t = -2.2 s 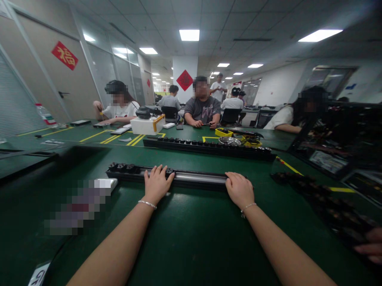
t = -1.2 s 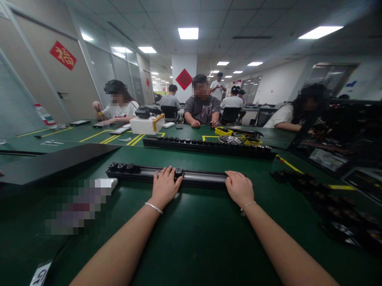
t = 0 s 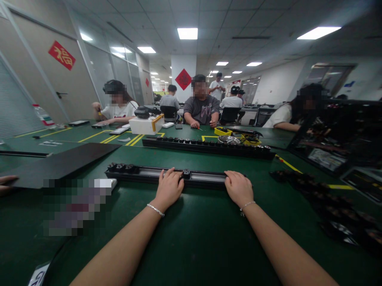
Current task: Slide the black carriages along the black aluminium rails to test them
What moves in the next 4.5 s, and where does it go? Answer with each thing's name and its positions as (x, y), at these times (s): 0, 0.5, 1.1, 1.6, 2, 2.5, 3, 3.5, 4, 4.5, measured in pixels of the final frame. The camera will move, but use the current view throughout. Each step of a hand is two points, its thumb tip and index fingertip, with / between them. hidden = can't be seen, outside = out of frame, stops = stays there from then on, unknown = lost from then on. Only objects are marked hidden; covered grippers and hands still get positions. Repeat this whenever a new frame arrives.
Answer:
black wheeled carriage: (186, 174) (188, 174) (191, 174) (196, 175) (198, 174) (201, 175) (204, 175) (203, 175) (209, 175) (209, 175)
left hand: (182, 179)/(183, 174) (183, 180)/(185, 178) (185, 182)/(187, 179) (188, 188)/(191, 179) (190, 192)/(193, 179) (192, 195)/(197, 180) (192, 198)/(199, 180) (192, 198)/(198, 180) (191, 197)/(198, 181) (190, 195)/(197, 181)
right hand: (228, 178)/(225, 173) (228, 177)/(224, 173) (228, 177)/(224, 173) (228, 177)/(224, 173) (228, 177)/(224, 172) (216, 179)/(214, 172) (203, 176)/(203, 167) (201, 175)/(200, 171) (207, 175)/(206, 171) (207, 176)/(206, 171)

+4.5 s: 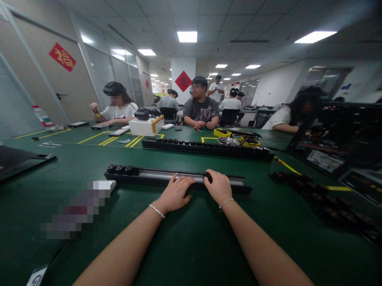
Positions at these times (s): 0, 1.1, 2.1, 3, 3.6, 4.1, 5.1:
black wheeled carriage: (209, 176) (217, 177) (227, 176) (235, 176) (237, 177) (239, 176) (246, 177)
right hand: (206, 177)/(205, 173) (214, 177)/(215, 174) (224, 177)/(226, 174) (231, 177)/(234, 174) (232, 177)/(235, 173) (237, 178)/(238, 172) (242, 177)/(245, 172)

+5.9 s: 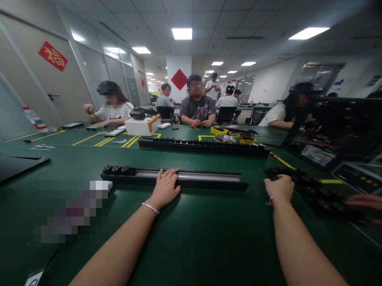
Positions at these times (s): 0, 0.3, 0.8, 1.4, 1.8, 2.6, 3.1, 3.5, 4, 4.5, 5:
black wheeled carriage: (131, 171) (131, 171) (131, 171) (131, 171) (131, 171) (133, 170) (136, 170) (139, 171) (144, 170) (148, 171) (150, 171)
left hand: (178, 185)/(179, 180) (178, 185)/(180, 180) (179, 181)/(179, 175) (143, 171)/(133, 165) (142, 171)/(132, 165) (142, 171)/(136, 166) (144, 172)/(137, 165) (144, 172)/(142, 167) (146, 172)/(147, 167) (153, 171)/(144, 163) (153, 171)/(149, 166)
right hand: (267, 180)/(277, 176) (272, 182)/(277, 178) (277, 180)/(286, 176) (227, 174)/(226, 167) (224, 176)/(220, 171) stops

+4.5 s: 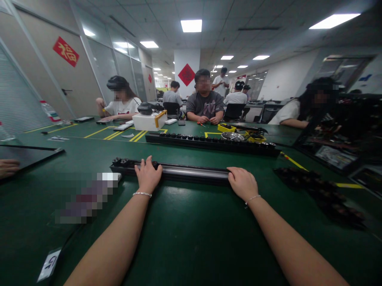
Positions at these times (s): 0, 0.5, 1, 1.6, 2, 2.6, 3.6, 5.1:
black wheeled carriage: (155, 165) (157, 165) (158, 165) (162, 166) (164, 166) (166, 167) (173, 167) hidden
left hand: (159, 165)/(151, 157) (159, 166)/(156, 160) (161, 166)/(158, 160) (165, 166)/(161, 160) (167, 166)/(164, 160) (169, 167)/(165, 160) (177, 169)/(169, 163) unknown

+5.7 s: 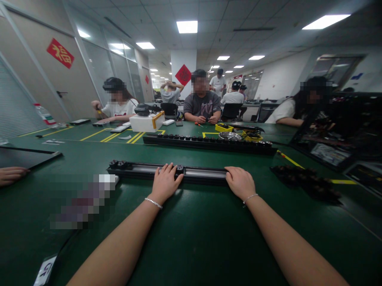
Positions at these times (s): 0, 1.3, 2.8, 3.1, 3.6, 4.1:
black wheeled carriage: (180, 169) (181, 170) (185, 170) (189, 170) (191, 170) (193, 170)
left hand: (182, 175)/(177, 167) (183, 176)/(179, 167) (185, 177)/(183, 168) (187, 181)/(187, 171) stops

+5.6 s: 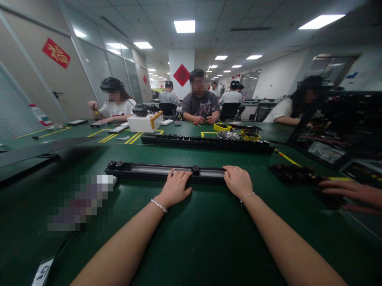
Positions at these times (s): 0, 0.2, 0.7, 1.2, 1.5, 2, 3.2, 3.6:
black wheeled carriage: (196, 169) (198, 170) (200, 171) (200, 170) (200, 170) (202, 170) (204, 170) (206, 170)
right hand: (226, 172)/(223, 169) (226, 171)/(223, 168) (217, 172)/(215, 169) (217, 172)/(214, 169) (216, 172)/(214, 169) (202, 173)/(203, 167) stops

